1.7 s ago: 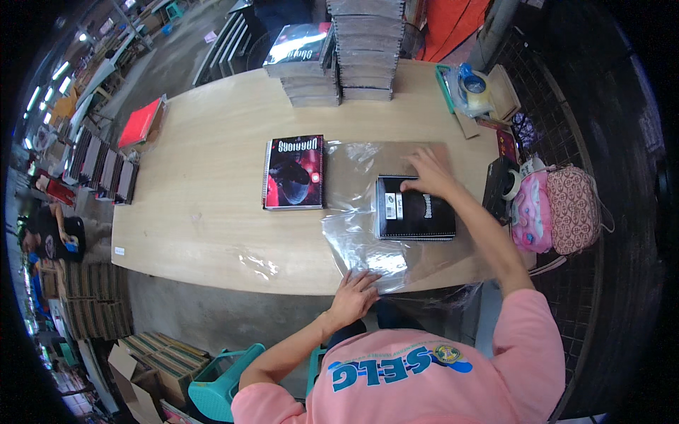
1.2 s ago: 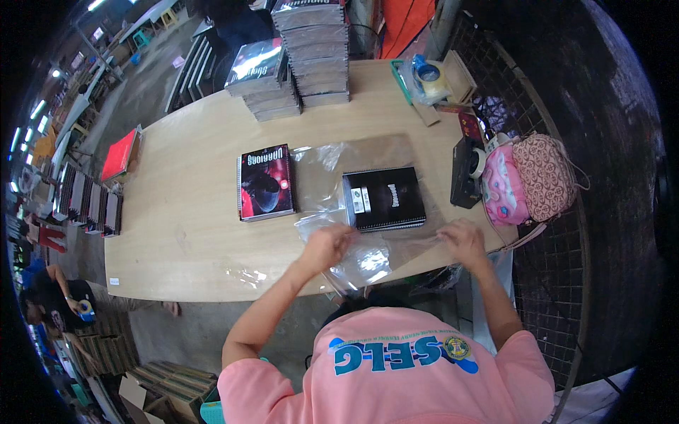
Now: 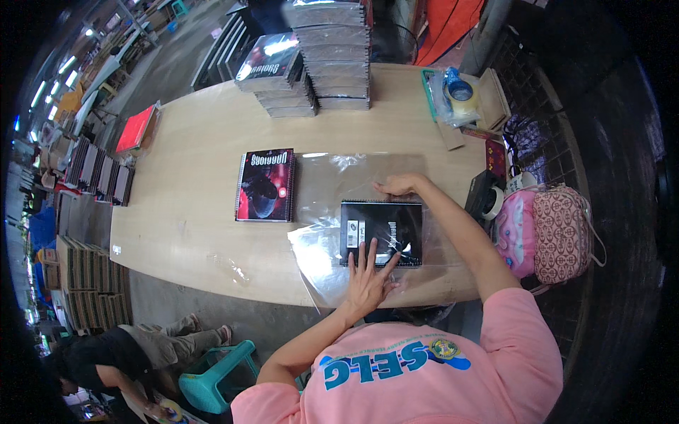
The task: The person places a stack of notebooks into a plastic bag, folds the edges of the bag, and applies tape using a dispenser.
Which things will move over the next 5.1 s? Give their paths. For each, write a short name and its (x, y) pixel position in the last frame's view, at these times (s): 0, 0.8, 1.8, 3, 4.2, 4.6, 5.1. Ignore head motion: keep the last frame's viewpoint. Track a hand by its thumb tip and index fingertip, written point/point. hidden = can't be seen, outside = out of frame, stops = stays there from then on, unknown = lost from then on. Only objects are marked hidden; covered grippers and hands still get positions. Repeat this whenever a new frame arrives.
stack of spiral notebooks: (381, 232) (381, 232) (381, 232) (381, 232) (380, 248) stops
clear plastic wrapping sheet: (366, 237) (367, 239) (363, 244) (366, 244) (377, 242) stops
left hand: (395, 285)/(400, 254) (395, 296)/(396, 269) (395, 273)/(389, 249) (338, 235)/(342, 212) (358, 273)/(366, 239) stops
right hand: (371, 186)/(390, 203) (385, 170)/(386, 165) (383, 190)/(380, 185) (374, 279)/(381, 240) (464, 269)/(466, 264) (492, 212)/(488, 214) (471, 249)/(469, 248)

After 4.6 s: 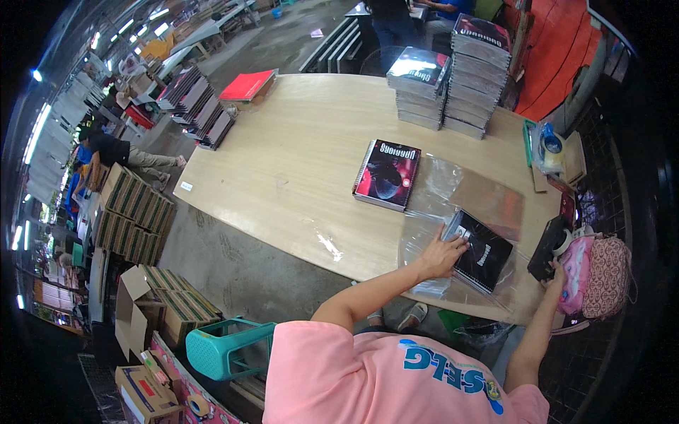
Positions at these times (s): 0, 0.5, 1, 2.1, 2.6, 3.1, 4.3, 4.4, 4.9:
left hand: (453, 274)/(468, 243) (450, 271)/(465, 240) (447, 268)/(451, 234) (462, 275)/(461, 248) (445, 285)/(477, 259) (462, 296)/(489, 265) (468, 283)/(483, 260) (470, 284)/(485, 260) (470, 269)/(473, 231)
right hand: (556, 256)/(552, 257) (537, 279)/(535, 278) (481, 279)/(513, 251) (494, 275)/(510, 259) (526, 270)/(522, 262) (485, 264)/(486, 253) (520, 259)/(535, 235) (494, 251)/(527, 212) (496, 277)/(520, 248)

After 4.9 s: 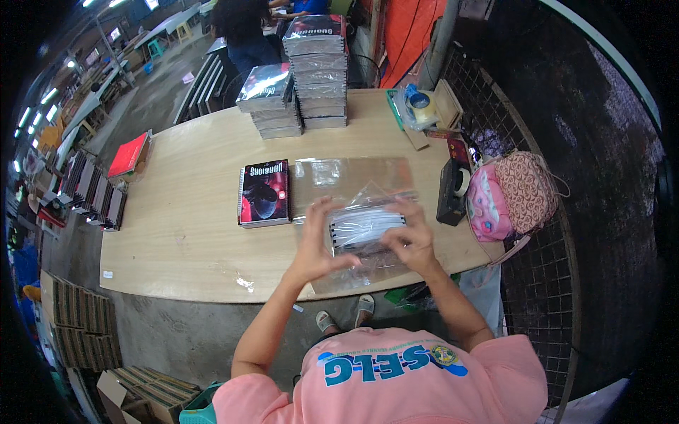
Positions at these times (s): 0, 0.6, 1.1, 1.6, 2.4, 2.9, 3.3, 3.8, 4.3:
stack of spiral notebooks: (367, 229) (371, 231) (380, 227) (376, 229) (378, 230) (371, 229) (383, 223) (371, 229) (371, 236)
clear plastic wrapping sheet: (367, 226) (371, 228) (380, 227) (376, 229) (378, 230) (371, 229) (391, 220) (371, 229) (371, 236)
left hand: (358, 250)/(343, 216) (358, 230)/(338, 203) (361, 233)/(366, 229) (368, 245)/(373, 212) (368, 243)/(369, 210) (374, 246)/(370, 207) (354, 251)/(324, 201) (339, 246)/(348, 220) (361, 280)/(355, 245)
right hand: (390, 245)/(400, 209) (388, 226)/(395, 205) (396, 235)/(387, 228) (393, 245)/(384, 239) (449, 228)/(447, 229) (369, 246)/(372, 253) (402, 250)/(396, 233) (407, 256)/(407, 223) (405, 247)/(409, 230)

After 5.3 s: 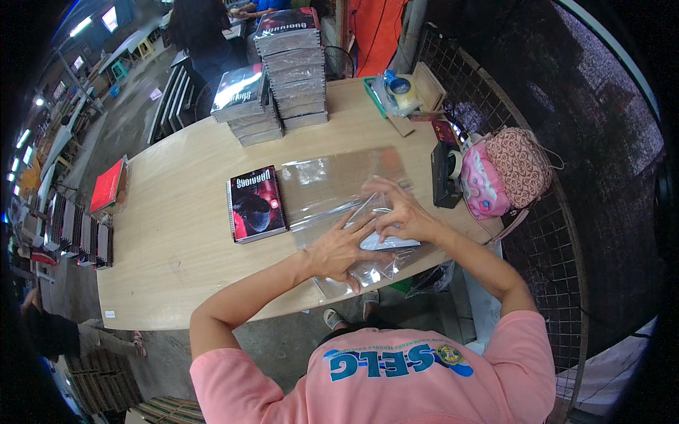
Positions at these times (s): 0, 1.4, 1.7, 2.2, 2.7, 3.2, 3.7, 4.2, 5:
left hand: (356, 286)/(394, 255) (360, 283)/(380, 243) (349, 287)/(382, 244) (384, 236)/(382, 229) (375, 253)/(363, 225) (370, 230)/(353, 219) (362, 235)/(367, 235) (369, 251)/(381, 211) (377, 252)/(380, 217)
right hand: (381, 239)/(374, 223) (432, 205)/(429, 209) (372, 228)/(375, 226) (393, 245)/(407, 221) (384, 257)/(405, 228) (392, 227)/(397, 219) (393, 239)/(384, 230) (390, 245)/(381, 242) (459, 181)/(458, 184)

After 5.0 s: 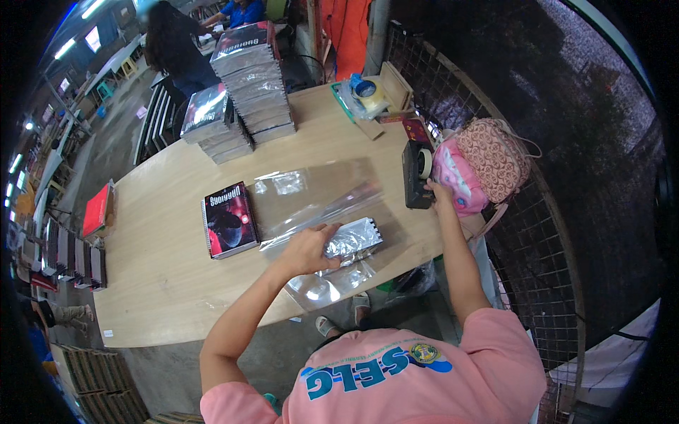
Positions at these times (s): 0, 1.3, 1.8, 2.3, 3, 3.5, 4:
stack of spiral notebooks: (348, 243) (344, 246) (345, 248) (344, 247) (354, 266) (202, 183) (189, 105)
clear plastic wrapping sheet: (348, 243) (344, 246) (345, 248) (344, 247) (354, 266) (202, 183) (189, 105)
left hand: (339, 262)/(341, 226) (339, 263)/(338, 225) (337, 264)/(337, 225) (337, 259)/(335, 223) (359, 279)/(352, 246) (198, 202)/(182, 188) (185, 114)/(185, 107)
right hand: (431, 179)/(431, 182) (354, 265)/(351, 260) (366, 269)/(359, 262) (358, 268)/(360, 269) (385, 249)/(374, 255) (270, 194)/(271, 167) (226, 117)/(232, 120)

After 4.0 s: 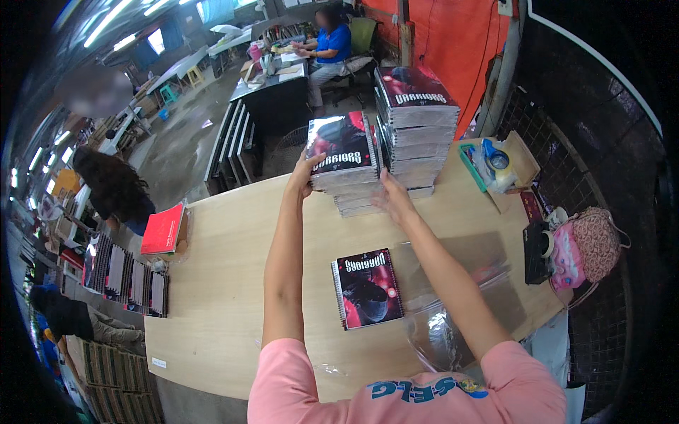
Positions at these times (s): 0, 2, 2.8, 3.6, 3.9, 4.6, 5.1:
stack of spiral notebooks: (367, 288) (497, 285) (487, 295) (469, 306) (467, 307) (458, 298) (452, 299)
clear plastic wrapping sheet: (462, 302) (442, 305) (434, 298) (440, 301) stops
left hand: (325, 155)/(318, 143) (434, 319)/(411, 277) (436, 332)/(420, 297) (462, 337)/(421, 292) (461, 331)/(434, 297) (441, 321)/(447, 316) (441, 358)/(443, 346)
right hand: (384, 173)/(380, 174) (504, 306)/(513, 272) (502, 314)/(503, 286) (488, 312)/(491, 286) (477, 309)/(479, 287) (435, 279)/(451, 269) (445, 286)/(449, 269)

